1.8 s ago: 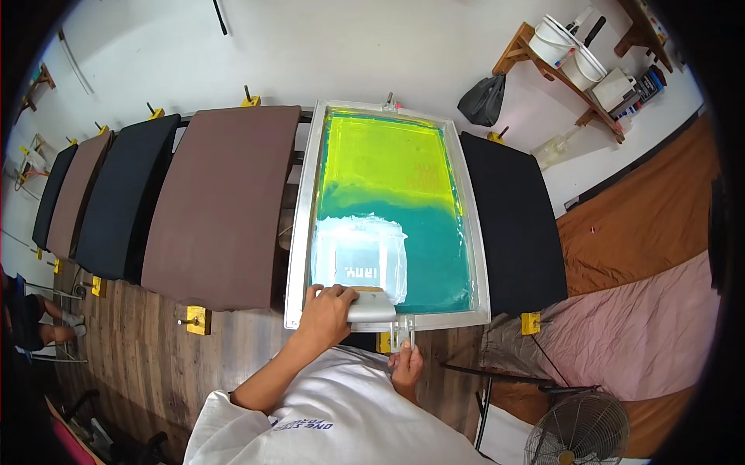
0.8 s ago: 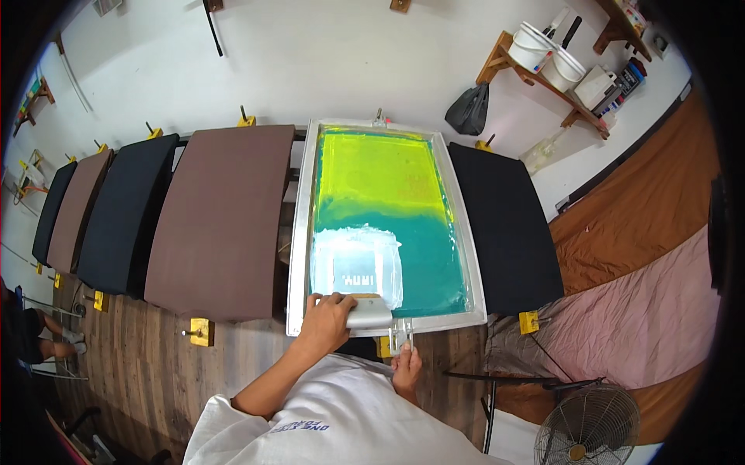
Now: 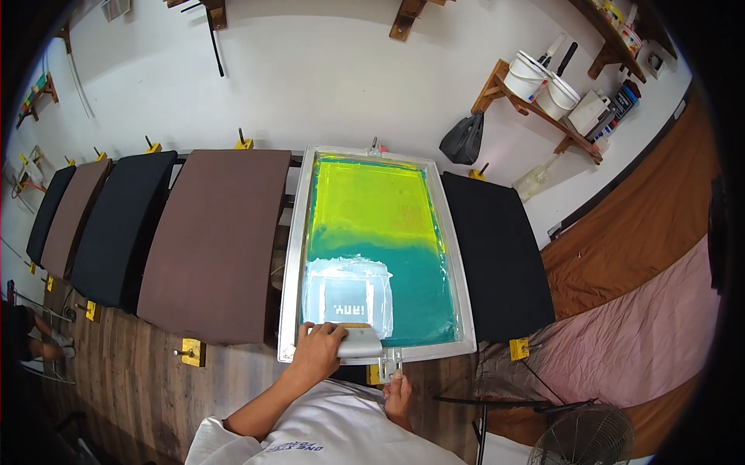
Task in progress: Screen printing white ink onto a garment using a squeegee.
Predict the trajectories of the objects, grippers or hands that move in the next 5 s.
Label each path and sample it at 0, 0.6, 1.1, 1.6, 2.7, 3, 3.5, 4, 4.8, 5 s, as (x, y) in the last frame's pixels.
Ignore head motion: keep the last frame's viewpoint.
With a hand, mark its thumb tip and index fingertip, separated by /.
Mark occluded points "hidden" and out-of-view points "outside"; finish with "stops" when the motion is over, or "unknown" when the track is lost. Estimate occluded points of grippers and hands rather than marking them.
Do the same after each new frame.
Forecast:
metal-handled squeegee: (346, 341) (342, 339) (341, 344) (345, 338) (351, 342) (351, 304) (351, 313) (350, 341) (352, 304) (351, 311)
left hand: (333, 355)/(343, 333) (327, 352)/(341, 331) (324, 354)/(339, 334) (326, 345)/(338, 335) (333, 356)/(348, 334) (329, 315)/(347, 299) (332, 323)/(348, 307) (331, 352)/(346, 331) (331, 315)/(347, 299) (329, 323)/(347, 304)
right hand: (399, 372)/(388, 383) (394, 371)/(386, 382) (392, 372)/(405, 356) (369, 342)/(359, 334) (372, 357)/(361, 336) (373, 315)/(360, 299) (374, 323)/(361, 306) (373, 347)/(360, 329) (373, 316)/(361, 298) (372, 326)/(361, 305)

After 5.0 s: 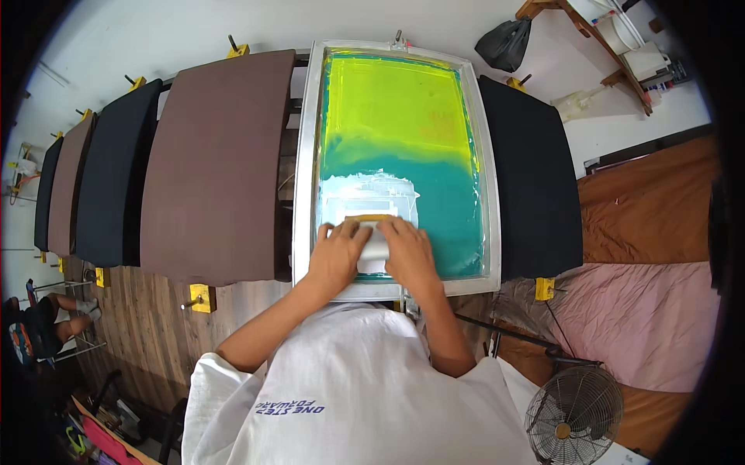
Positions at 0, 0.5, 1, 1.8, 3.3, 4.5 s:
metal-handled squeegee: (371, 238) (365, 234) (344, 223) (389, 222) (369, 278) (368, 245)
left hand: (346, 253)/(367, 230) (339, 247)/(360, 225) (320, 235)/(340, 214) (362, 228)/(381, 215) (347, 294)/(365, 268) (344, 260)/(367, 231)
right hand: (395, 255)/(383, 231) (390, 247)/(375, 224) (368, 231)/(357, 213) (412, 236)/(400, 216) (394, 292)/(381, 267) (394, 255)/(378, 231)

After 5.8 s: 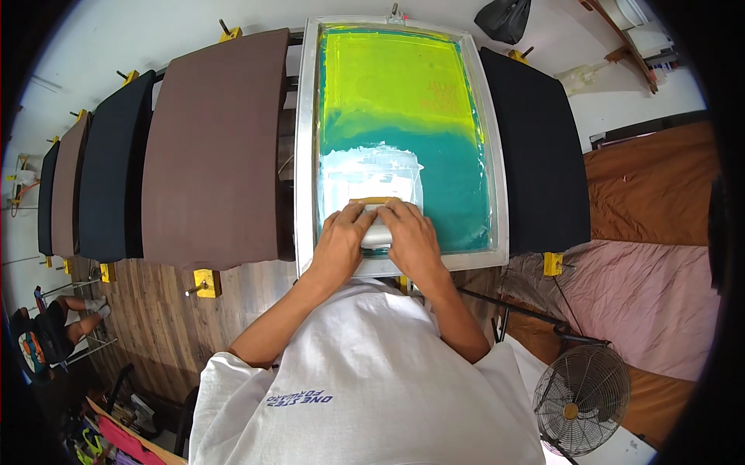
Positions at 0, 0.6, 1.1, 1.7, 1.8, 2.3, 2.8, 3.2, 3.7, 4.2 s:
metal-handled squeegee: (374, 222) (374, 228) (374, 232) (375, 243) (376, 244) (378, 253) (379, 255) (377, 258) (380, 209) (380, 258)
left hand: (349, 242)/(373, 211) (347, 246)/(371, 216) (348, 252)/(372, 221) (350, 260)/(375, 228) (352, 261)/(375, 230) (352, 271)/(375, 240) (353, 272)/(376, 239) (354, 277)/(376, 244) (355, 222)/(377, 198) (358, 268)/(377, 240)
right hand: (401, 237)/(383, 213) (397, 244)/(382, 217) (399, 249)/(382, 222) (402, 253)/(385, 230) (402, 254)/(385, 231) (397, 263)/(383, 242) (403, 266)/(387, 241) (403, 273)/(387, 248) (405, 217)/(387, 195) (407, 262)/(390, 238)

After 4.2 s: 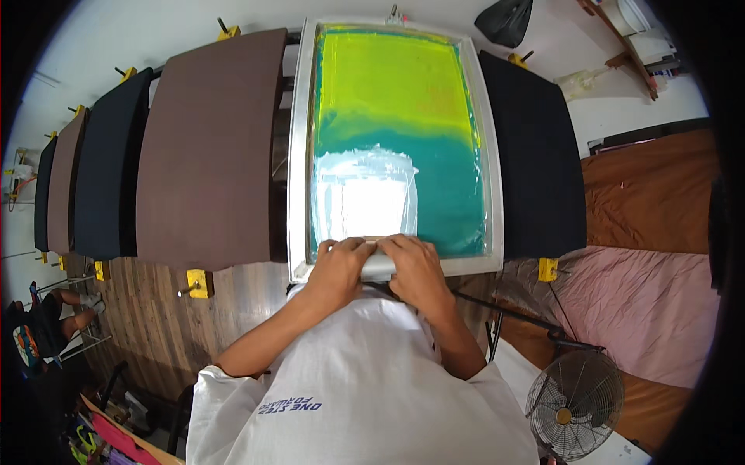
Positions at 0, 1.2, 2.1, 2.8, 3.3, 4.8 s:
metal-handled squeegee: (374, 259) (374, 259) (372, 260) (370, 246) (366, 253) (367, 245)
left hand: (351, 269)/(371, 241) (353, 272)/(371, 245) (350, 267)/(364, 245) (347, 258)/(365, 235) (344, 266)/(363, 240) (343, 255)/(365, 228)
right hand: (401, 264)/(384, 239) (396, 271)/(382, 246) (394, 264)/(379, 245) (392, 252)/(379, 236) (389, 259)/(377, 241) (394, 253)/(377, 229)

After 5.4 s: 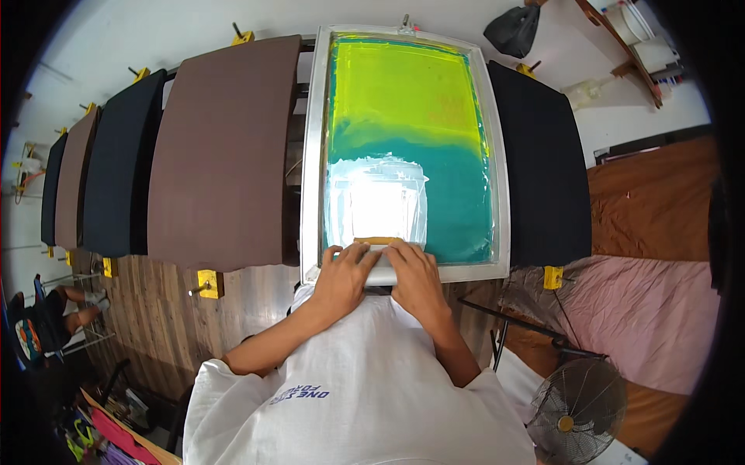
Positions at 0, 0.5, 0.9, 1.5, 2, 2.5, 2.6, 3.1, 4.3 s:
metal-handled squeegee: (378, 262) (379, 196) (378, 260) (375, 208) (376, 216) (377, 226) (379, 229) (379, 233) (379, 258)
left hand: (356, 275)/(376, 247) (357, 206)/(376, 188) (353, 268)/(375, 242) (349, 226)/(372, 200) (352, 234)/(375, 206) (355, 239)/(375, 213) (355, 242)/(376, 216) (355, 248)/(376, 220) (358, 269)/(377, 242)
right hand: (401, 272)/(388, 250) (404, 207)/(389, 186) (404, 266)/(388, 242) (394, 223)/(383, 206) (397, 232)/(385, 209) (397, 239)/(386, 217) (399, 238)/(387, 216) (397, 246)/(385, 224) (402, 265)/(389, 244)

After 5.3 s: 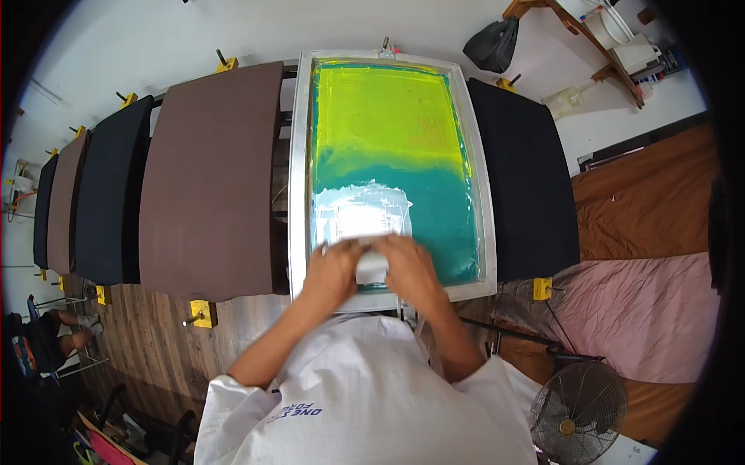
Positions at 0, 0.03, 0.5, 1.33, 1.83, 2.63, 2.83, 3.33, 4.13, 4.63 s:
metal-handled squeegee: (369, 258) (369, 245) (367, 239) (367, 282) (363, 207) (367, 276) (369, 279) (366, 273) stops
left hand: (346, 279)/(368, 251) (344, 263)/(366, 236) (343, 251)/(362, 229) (341, 292)/(361, 265) (341, 217)/(352, 204) (344, 283)/(360, 266) stops
right hand: (396, 273)/(377, 251) (394, 256)/(375, 237) (391, 251)/(375, 229) (386, 290)/(375, 272) (381, 215)/(371, 201) (384, 283)/(376, 263) (390, 290)/(381, 267) (418, 304)/(406, 310) stops

